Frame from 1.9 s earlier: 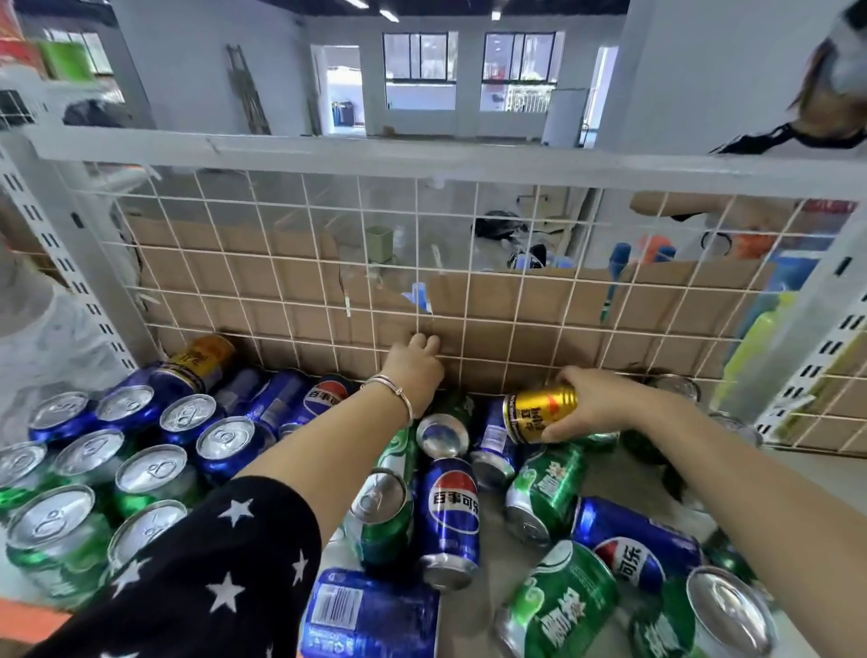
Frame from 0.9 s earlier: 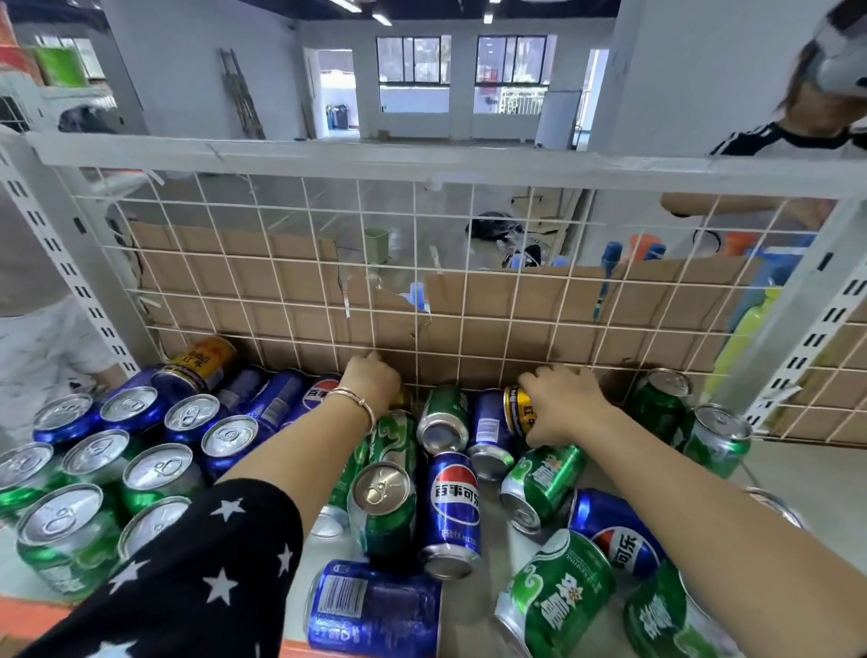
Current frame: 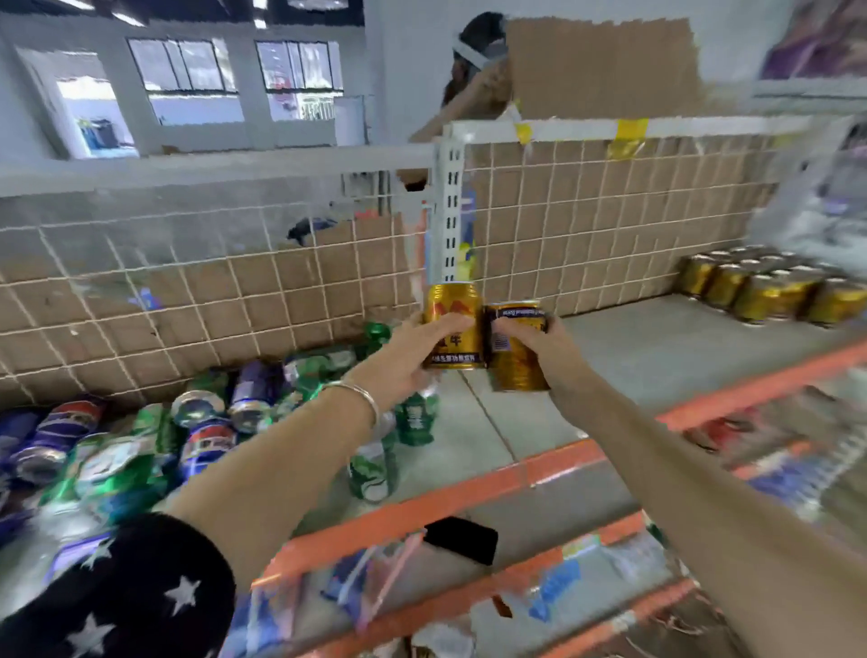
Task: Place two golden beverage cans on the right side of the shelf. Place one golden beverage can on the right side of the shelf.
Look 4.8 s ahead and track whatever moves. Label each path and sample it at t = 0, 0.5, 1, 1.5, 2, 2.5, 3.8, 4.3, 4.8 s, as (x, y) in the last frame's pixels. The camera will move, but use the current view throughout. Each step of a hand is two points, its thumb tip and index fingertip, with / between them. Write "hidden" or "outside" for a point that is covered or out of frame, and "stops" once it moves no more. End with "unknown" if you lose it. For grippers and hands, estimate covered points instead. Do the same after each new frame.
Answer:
golden beverage can: (518, 347) outside outside (852, 338) (825, 319) (833, 313) (826, 312) stops
golden beverage can: (454, 326) (781, 427) (810, 385) (779, 347) (787, 330) (820, 325) (802, 319) stops
left hand: (471, 323)/(472, 317) (823, 425)/(817, 431) (857, 385)/(806, 372) (808, 317)/(786, 347) (816, 317)/(776, 324) (853, 339)/(811, 318) (833, 347)/(781, 321) (798, 482)/(756, 462) (515, 623)/(480, 614)
right hand: (494, 326)/(507, 316) outside/(852, 435) outside (863, 322)/(848, 340) (835, 330)/(815, 336) (842, 336)/(832, 318) (847, 348)/(824, 342) (828, 484)/(777, 435) (672, 500)/(636, 491)

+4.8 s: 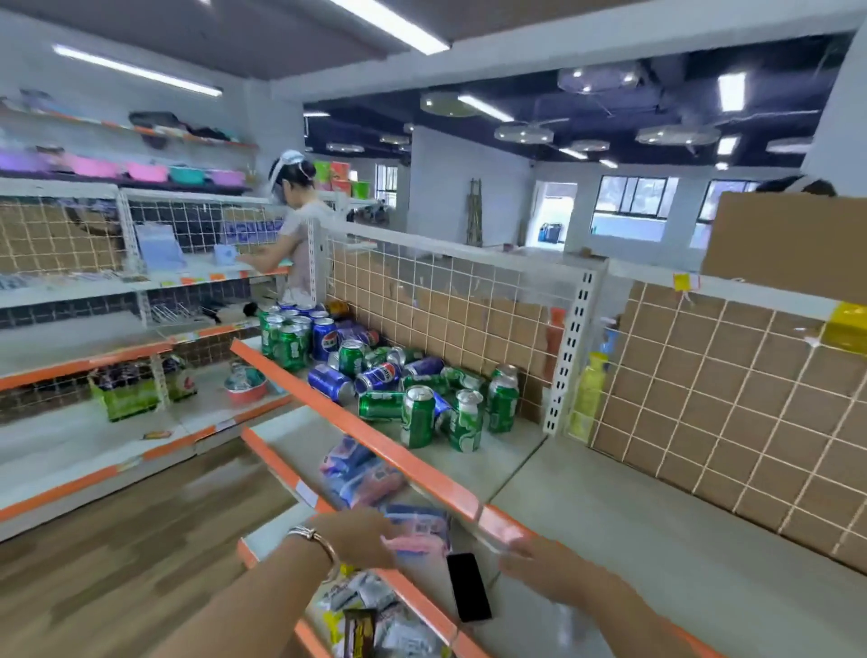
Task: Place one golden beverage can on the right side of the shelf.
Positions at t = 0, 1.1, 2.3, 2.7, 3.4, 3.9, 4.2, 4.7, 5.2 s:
golden beverage can: (336, 309) (336, 309) (349, 305) (379, 304) (489, 365) (657, 531) (799, 594) outside outside
left hand: (393, 565)/(390, 550) (320, 324)/(321, 325) (340, 301)/(332, 305) (360, 305)/(363, 300) (453, 369)/(470, 361) (607, 536)/(624, 529) (753, 594)/(757, 585) outside outside
right hand: (494, 556)/(499, 553) (338, 326)/(344, 334) (343, 294)/(347, 307) (364, 289)/(376, 304) (468, 337)/(488, 353) (644, 494)/(674, 532) (795, 545)/(827, 595) outside outside

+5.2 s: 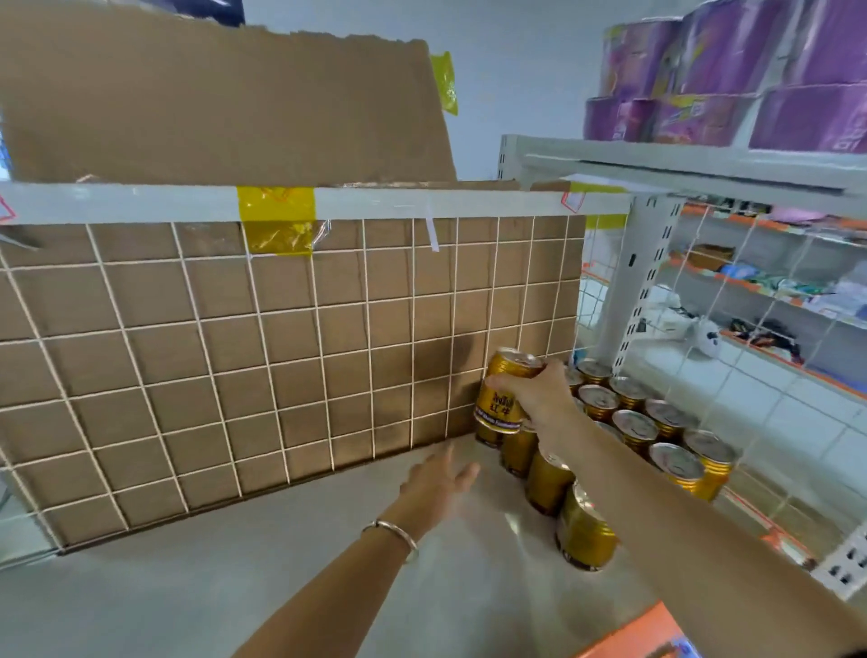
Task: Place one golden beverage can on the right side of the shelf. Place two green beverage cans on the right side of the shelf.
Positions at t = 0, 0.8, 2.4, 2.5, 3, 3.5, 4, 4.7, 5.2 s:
golden beverage can: (508, 389) (502, 365) hidden hidden hidden hidden hidden (503, 362) (503, 362)
left hand: (478, 469)/(452, 445) (468, 501)/(447, 465) unknown
right hand: (478, 380)/(523, 364) (489, 374)/(508, 335) unknown

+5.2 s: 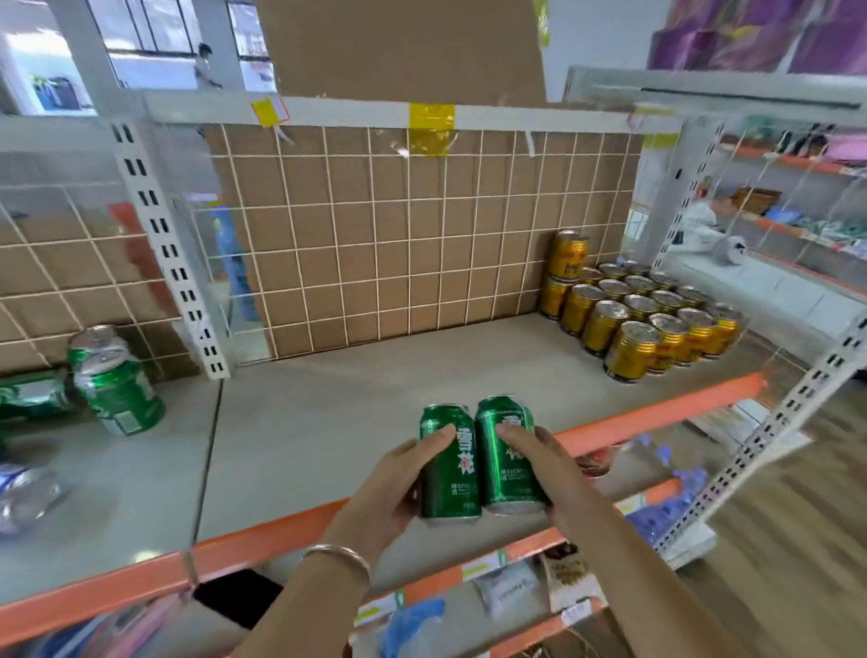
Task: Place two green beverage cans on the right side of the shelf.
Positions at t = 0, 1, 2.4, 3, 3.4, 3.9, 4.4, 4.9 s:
green Sprite can: (448, 463) (485, 327) (501, 306) (505, 298) stops
green Sprite can: (509, 454) (520, 315) (529, 298) (533, 292) stops
left hand: (460, 433)/(466, 443) (507, 319)/(487, 310) (489, 320)/(484, 321) (506, 371)/(507, 362) (494, 433)/(481, 426) (266, 536)/(267, 524) (58, 451)/(41, 415) (104, 399)/(77, 374)
right hand: (492, 429)/(502, 430) (499, 307)/(513, 293) (540, 318)/(532, 268) (509, 374)/(506, 354) (494, 434)/(480, 421) (283, 511)/(270, 492) (91, 414)/(156, 358) (114, 392)/(119, 389)

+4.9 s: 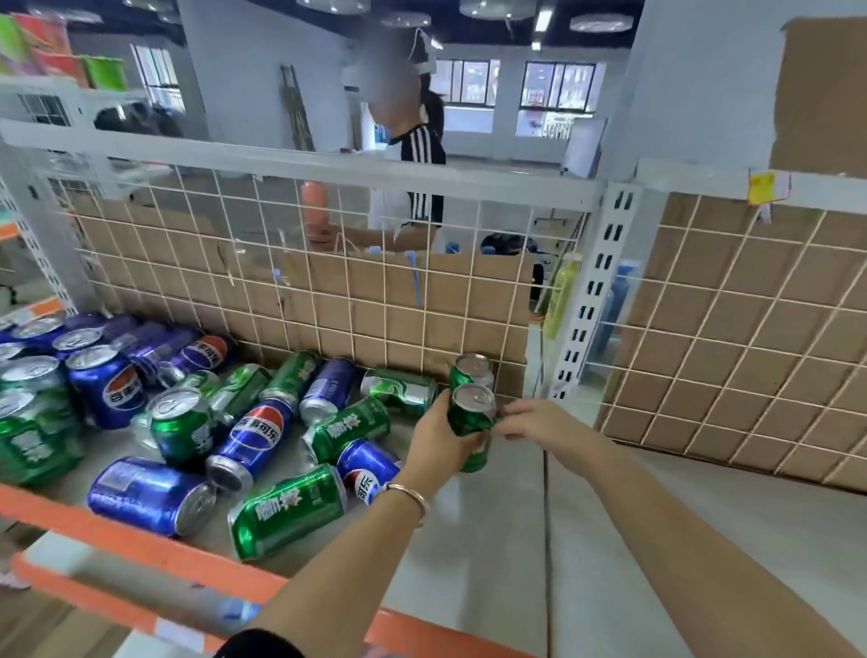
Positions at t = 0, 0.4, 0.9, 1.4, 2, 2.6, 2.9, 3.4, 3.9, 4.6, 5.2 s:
green Sprite can: (470, 426) (466, 430) (462, 432) (522, 454) (713, 516) outside outside outside stops
green Sprite can: (470, 373) (474, 375) (491, 383) (577, 466) (789, 541) outside outside outside outside stops
left hand: (488, 437)/(465, 400) (478, 440)/(460, 402) (474, 446)/(459, 399) (534, 475)/(526, 439) (774, 558)/(736, 497) outside outside outside (770, 563)/(730, 515) outside/(149, 593) outside
right hand: (492, 431)/(489, 425) (471, 371)/(492, 353) (468, 384)/(492, 368) (560, 462)/(578, 421) (787, 551)/(813, 503) outside outside outside (847, 565)/(808, 503) (235, 621)/(238, 544) outside/(42, 425)

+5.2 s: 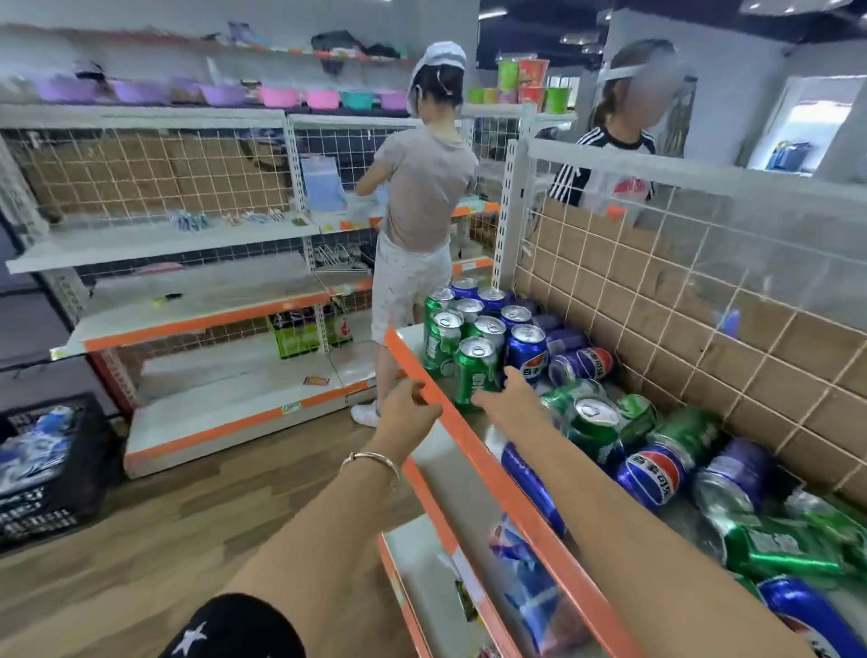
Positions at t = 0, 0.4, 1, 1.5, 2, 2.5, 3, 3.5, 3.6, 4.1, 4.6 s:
green Sprite can: (443, 343) (442, 339) (445, 340) (469, 360) (683, 540) hidden hidden hidden hidden hidden hidden
green Sprite can: (474, 373) (470, 370) (472, 372) (504, 381) outside hidden hidden hidden hidden hidden hidden
left hand: (437, 413)/(435, 405) (431, 358)/(418, 335) (455, 363)/(455, 336) (465, 369)/(475, 358) (665, 585)/(677, 544) unknown
right hand: (477, 400)/(498, 379) (445, 368)/(476, 356) (450, 380)/(478, 355) (477, 369)/(505, 356) (729, 622)/(778, 637) unknown

